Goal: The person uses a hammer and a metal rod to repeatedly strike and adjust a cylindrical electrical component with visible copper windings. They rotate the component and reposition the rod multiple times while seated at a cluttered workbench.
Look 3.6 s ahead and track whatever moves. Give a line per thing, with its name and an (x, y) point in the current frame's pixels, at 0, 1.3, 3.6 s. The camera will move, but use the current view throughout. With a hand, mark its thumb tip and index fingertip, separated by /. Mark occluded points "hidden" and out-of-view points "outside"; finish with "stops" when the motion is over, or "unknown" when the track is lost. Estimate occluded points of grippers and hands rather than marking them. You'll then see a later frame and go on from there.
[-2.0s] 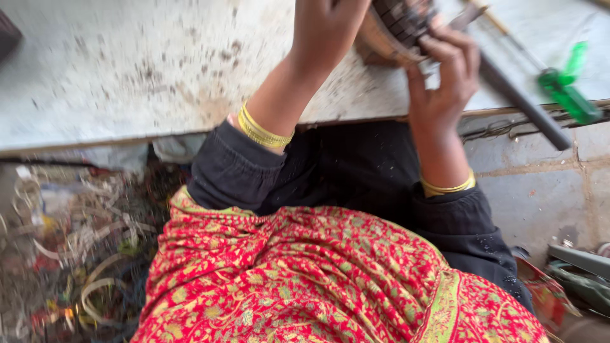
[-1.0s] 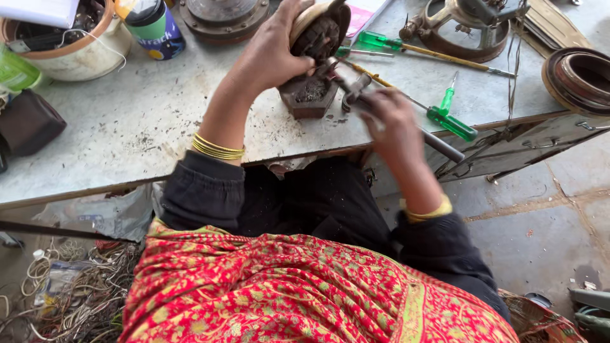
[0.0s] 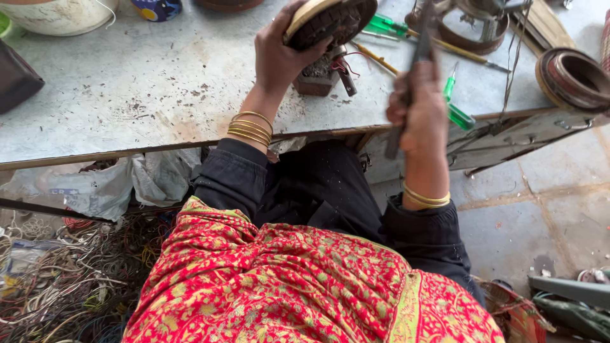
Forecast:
claw hammer with dark handle: (414, 76) (441, 76) hidden
right hand: (422, 63)/(426, 35) (428, 81)/(457, 43) (482, 48)/(488, 24)

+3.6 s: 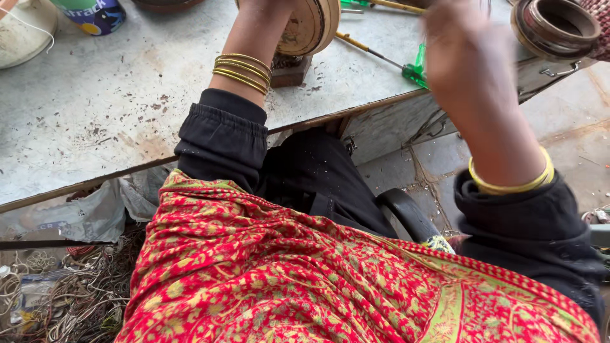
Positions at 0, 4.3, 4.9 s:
round motor stator with copper windings, shaft and housing: hidden (270, 32) (273, 55)
claw hammer with dark handle: hidden (380, 84) (405, 91)
right hand: (437, 33)/(437, 9) (382, 117)/(388, 77) (399, 120)/(418, 83)

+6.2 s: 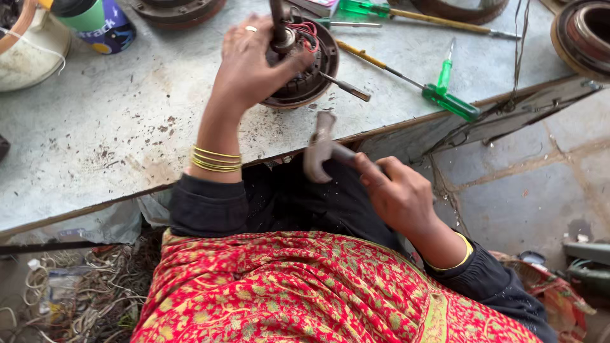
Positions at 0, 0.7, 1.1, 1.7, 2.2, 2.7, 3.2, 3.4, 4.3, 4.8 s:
round motor stator with copper windings, shaft and housing: (290, 63) (294, 64) (293, 60) (295, 53) (295, 56) (295, 57) (299, 55) (299, 53) (308, 42) (304, 47)
claw hammer with dark handle: (360, 164) (344, 185) (365, 162) (359, 186) (355, 206) (343, 191) (382, 119) (362, 138) (434, 96) (428, 97)
left hand: (303, 61)/(283, 21) (307, 50)/(288, 29) (308, 49)/(290, 30) (309, 45)/(297, 19) (306, 48)/(298, 26) (302, 46)/(295, 31) (309, 52)/(299, 35) (313, 50)/(298, 31) (333, 51)/(304, 21) (332, 51)/(299, 14)
right hand: (366, 174)/(355, 156) (346, 189)/(342, 179) (359, 176)/(358, 167) (365, 190)/(347, 187) (363, 209)/(348, 211) (358, 183)/(341, 182) (387, 137)/(372, 113) (383, 159)/(378, 136) (424, 120)/(449, 84) (419, 120)/(440, 87)

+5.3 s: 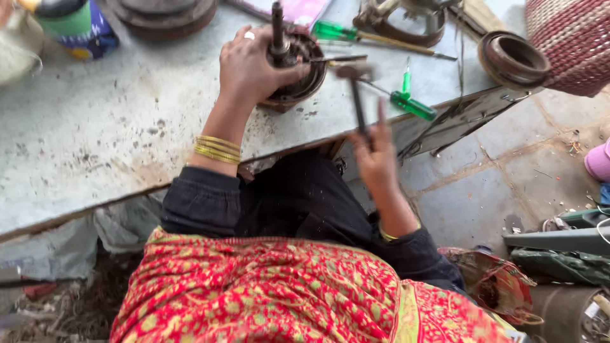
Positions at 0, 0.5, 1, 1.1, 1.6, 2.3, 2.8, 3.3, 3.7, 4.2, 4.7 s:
round motor stator with copper windings, shaft and housing: (284, 65) (291, 71) (292, 73) (296, 71) (285, 69) (289, 74) (293, 66) (287, 70) (286, 69) (291, 68) (291, 69)
claw hammer with dark handle: (361, 114) (339, 202) (352, 188) (371, 111) (374, 170) (354, 170) (366, 116) (365, 151) (357, 168) (346, 117) (340, 191)
left hand: (310, 71)/(283, 37) (306, 62)/(287, 48) (303, 65)/(289, 41) (305, 67)/(290, 42) (297, 65)/(277, 36) (307, 61)/(287, 55) (306, 60)/(287, 50) (305, 64)/(286, 46) (319, 76)/(272, 27) (315, 76)/(286, 40) (316, 60)/(288, 45)
right hand: (355, 133)/(379, 97) (349, 200)/(334, 207) (358, 174)/(346, 175) (375, 132)/(369, 114) (382, 178)/(376, 159) (349, 171)/(368, 147) (377, 135)/(365, 119) (380, 160)/(367, 142) (364, 180)/(360, 157) (358, 138)/(346, 120) (345, 197)/(341, 186)

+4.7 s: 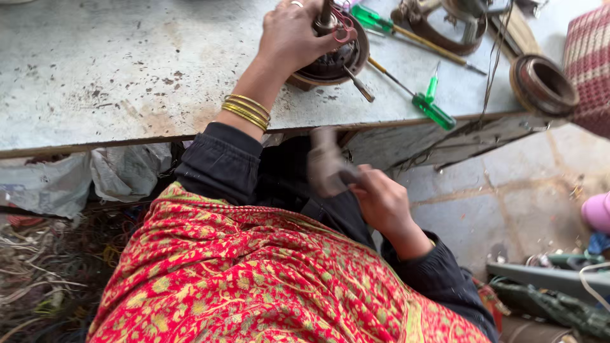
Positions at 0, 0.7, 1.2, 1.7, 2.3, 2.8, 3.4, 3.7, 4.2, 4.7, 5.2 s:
round motor stator with copper windings, shaft and housing: (326, 46) (325, 43) (322, 42) (319, 53) (321, 47) (319, 50) (320, 47) (318, 50) (332, 41) (316, 31) (306, 28)
claw hammer with dark handle: (351, 177) (458, 223) (380, 146) (377, 181) (376, 147) (387, 142) (384, 163) (385, 151) (395, 152) (396, 110) (400, 110)
short thin metal rod (chisel): (359, 85) (359, 85) (359, 85) (359, 85) (359, 85) (359, 85) (359, 85) (359, 85) (336, 77) (312, 68) (302, 68)
left hand: (354, 42)/(328, 21) (348, 28)/(329, 14) (346, 28)/(330, 13) (345, 33)/(329, 14) (345, 31)/(333, 20) (345, 30)/(333, 15) (345, 35)/(329, 27) (338, 39)/(330, 42) (335, 28)/(334, 26) (313, 3)/(316, 6) outside
right hand: (354, 184)/(353, 173) (419, 195)/(416, 193) (384, 177)/(384, 164) (383, 180)/(382, 170) (381, 171)/(383, 157) (379, 167)/(389, 150) (384, 173)/(393, 150) (383, 167)/(394, 141) (394, 168)/(400, 145) (390, 119)/(393, 102) (311, 92)/(325, 63)

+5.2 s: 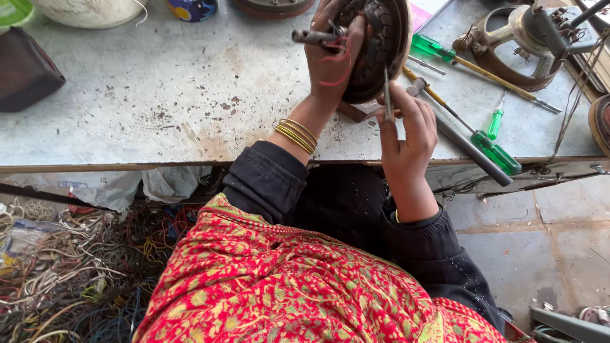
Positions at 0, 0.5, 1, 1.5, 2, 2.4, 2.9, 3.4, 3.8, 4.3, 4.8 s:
round motor stator with copper windings, shaft and housing: (372, 46) (399, 56) (404, 59) (401, 56) (410, 59) (409, 64) (398, 69) (394, 69) (396, 69) (364, 77) (368, 70)
short thin metal rod (chisel): (388, 95) (419, 104) (440, 96) (451, 88) (449, 92) (455, 89) (427, 96) (413, 100) (397, 99) (321, 117) hidden
left hand: (360, 18)/outside (394, 34)/(390, 13) (408, 40)/(404, 32) (403, 30)/(397, 27) (408, 33)/(403, 29) (413, 41)/(405, 35) (418, 46)/(403, 36) (413, 44)/(399, 34) (416, 46)/(393, 35) (355, 31)/(343, 24) (350, 28)/(355, 37)
right hand: (375, 111)/(394, 83) (411, 99)/(420, 82) (400, 115)/(425, 90) (391, 112)/(418, 89) (392, 113)/(421, 93) (411, 118)/(434, 90) (424, 104)/(437, 99) (424, 110)/(436, 101) (414, 103)/(424, 97) (341, 121)/(347, 110) (325, 119)/(343, 113)

